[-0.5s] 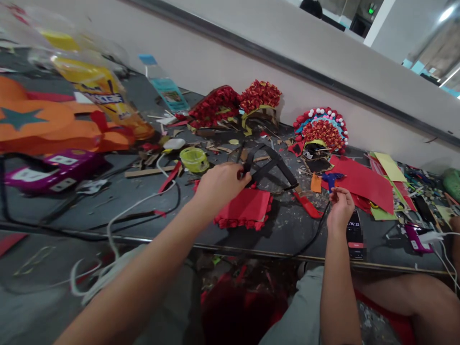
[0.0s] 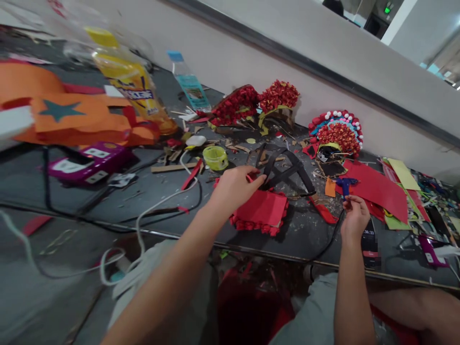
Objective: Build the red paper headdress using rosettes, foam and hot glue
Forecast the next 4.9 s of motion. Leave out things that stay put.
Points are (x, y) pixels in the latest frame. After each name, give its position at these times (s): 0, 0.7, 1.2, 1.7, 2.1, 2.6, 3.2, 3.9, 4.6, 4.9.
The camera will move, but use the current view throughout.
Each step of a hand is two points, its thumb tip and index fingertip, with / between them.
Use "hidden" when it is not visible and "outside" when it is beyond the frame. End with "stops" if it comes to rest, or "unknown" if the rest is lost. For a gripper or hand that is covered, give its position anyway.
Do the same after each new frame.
red paper headdress with black strap frame: (270, 192) (269, 187) (269, 187) (269, 187) (269, 187) (269, 187) (275, 192) (274, 183) stops
thin brown cardboard strip: hidden hidden hidden hidden hidden (272, 205) (326, 207) (322, 220) (314, 216) (320, 215)
left hand: (262, 175)/(260, 176) (266, 162)/(262, 156) (269, 160)/(267, 155) unknown
right hand: (352, 200)/(350, 199) (349, 200)/(345, 198) (350, 201)/(345, 198) (351, 201)/(345, 200) (351, 202)/(345, 200) (287, 226)/(282, 208) (324, 214)/(323, 209) (317, 220)/(315, 219) (317, 219)/(313, 218) (318, 214)/(315, 214)

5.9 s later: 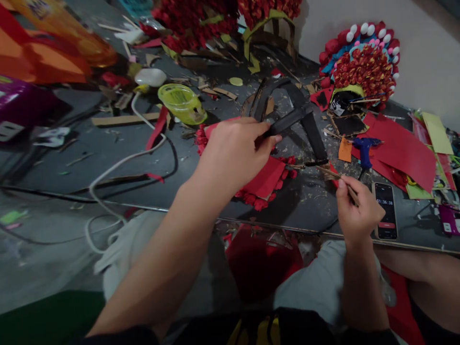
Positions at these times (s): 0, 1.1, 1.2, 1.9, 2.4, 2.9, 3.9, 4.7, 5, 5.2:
red paper headdress with black strap frame: (275, 142) (273, 142) (274, 142) (272, 140) (275, 140) (274, 143) (282, 147) stops
thin brown cardboard strip: (344, 184) (302, 186) (306, 189) (340, 188) (336, 189) (338, 192) (343, 194) (340, 191) (335, 192) (347, 188)
left hand: (272, 136)/(270, 135) (271, 137)/(269, 135) (273, 138)/(270, 134) (271, 135)/(267, 135) (272, 134)/(269, 137) (278, 138)/(276, 138) (284, 145)/(283, 143) (287, 146)/(285, 146) stops
right hand: (338, 184)/(334, 178) (297, 195)/(294, 199) (301, 192)/(300, 206) (336, 184)/(336, 175) (329, 185)/(327, 185) (332, 185)/(329, 190) (336, 182)/(332, 183) (336, 180)/(332, 180) (329, 180)/(326, 180) (341, 177)/(338, 178)

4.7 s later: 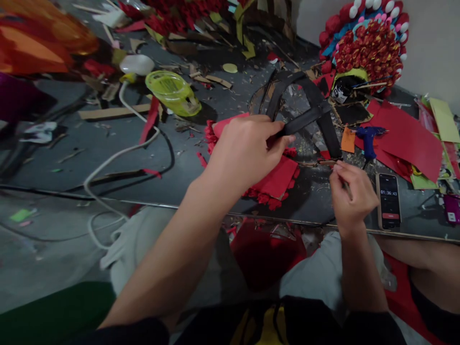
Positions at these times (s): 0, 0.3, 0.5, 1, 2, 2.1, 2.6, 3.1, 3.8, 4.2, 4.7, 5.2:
red paper headdress with black strap frame: (283, 139) (283, 141) (283, 140) (281, 137) (278, 137) (276, 137) (273, 133) (275, 132) (275, 135) (272, 132) (266, 128) (267, 126)
thin brown cardboard strip: (344, 182) (338, 184) (351, 179) (355, 181) (338, 181) (327, 182) (323, 184) (322, 184) (324, 180) (326, 182) (321, 189) (348, 175)
left hand: (288, 136)/(285, 136) (291, 138)/(287, 139) (290, 137)/(287, 138) (284, 133)/(279, 130) (286, 134)/(281, 133) (285, 136)/(279, 136) (280, 131)/(275, 125) (280, 129)/(275, 128) (283, 130)/(281, 124) (282, 128)/(275, 122) (275, 122)/(268, 114) (274, 120)/(267, 115)
right hand: (339, 171)/(335, 171) (332, 171)/(329, 172) (345, 168)/(342, 169) (347, 174)/(349, 176) (333, 174)/(328, 177) (325, 177)/(320, 181) (318, 180)/(313, 184) (315, 181)/(310, 183) (317, 175)/(312, 178) (313, 177)/(312, 179) (309, 184)/(307, 188) (337, 171)/(343, 173)

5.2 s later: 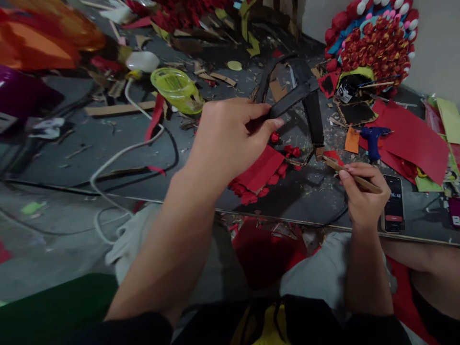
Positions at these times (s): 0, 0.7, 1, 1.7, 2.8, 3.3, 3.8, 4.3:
red paper headdress with black strap frame: (271, 126) (280, 138) (278, 135) (275, 135) (275, 128) (277, 125) (270, 135) (272, 143)
thin brown cardboard strip: (352, 176) (347, 170) (349, 166) (314, 197) (340, 182) (340, 178) (324, 192) (322, 186)
left hand: (278, 119)/(271, 114) (289, 134)/(287, 130) (284, 130)/(279, 123) (285, 128)/(280, 118) (279, 124)/(275, 112) (275, 122)/(271, 111) (278, 124)/(277, 113) (280, 122)/(276, 116)
right hand: (341, 172)/(347, 174) (336, 168)/(343, 164) (342, 163)/(346, 162) (308, 188)/(303, 195) (336, 180)/(343, 185) (334, 178)/(337, 178) (316, 186)/(313, 190) (315, 185)/(311, 189)

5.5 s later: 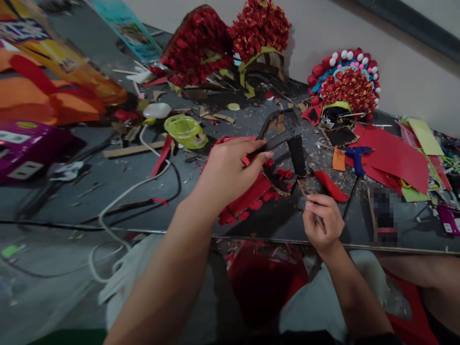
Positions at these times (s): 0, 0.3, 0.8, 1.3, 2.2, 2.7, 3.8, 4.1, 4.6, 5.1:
red paper headdress with black strap frame: (264, 165) (265, 165) (267, 165) (267, 164) (268, 149) (266, 144) (263, 161) (263, 161) (261, 160) (279, 146)
thin brown cardboard strip: (311, 207) (312, 207) (305, 217) (316, 201) (327, 196) (318, 192) hidden hidden hidden hidden
left hand: (267, 151)/(269, 145) (270, 151)/(270, 146) (271, 153)/(272, 147) (268, 152)/(269, 146) (262, 141)/(257, 135) (260, 138)/(252, 131) unknown
right hand: (309, 208)/(304, 211) (306, 207)/(301, 211) (299, 212)/(295, 215) (314, 202)/(309, 204) (328, 194)/(331, 199) (318, 198)/(312, 199) (304, 234)/(304, 231) (292, 248)/(283, 252) (297, 193)/(296, 186) (307, 175)/(305, 167)

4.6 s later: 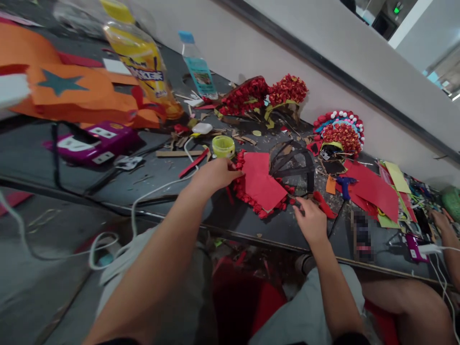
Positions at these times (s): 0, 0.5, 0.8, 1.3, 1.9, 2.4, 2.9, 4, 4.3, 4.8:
red paper headdress with black strap frame: (273, 177) (289, 169) (295, 152) (324, 128) (319, 136) (300, 142) (296, 151) (305, 155) stops
left hand: (245, 172)/(234, 176) (252, 156)/(245, 159) (256, 147)/(253, 138) (248, 145)/(251, 145) (282, 172)/(273, 155) (264, 152)/(255, 147) (264, 142)/(263, 134) (240, 141)/(259, 148) (229, 138)/(253, 146) (205, 147)/(221, 153)
right hand: (296, 207)/(295, 202) (305, 193)/(304, 187) (318, 168)/(317, 161) (350, 152)/(346, 147) (353, 147)/(349, 141) (336, 168)/(329, 167) (316, 174)/(314, 177) (326, 190)/(325, 185) (322, 195)/(320, 192) (313, 199)/(311, 198)

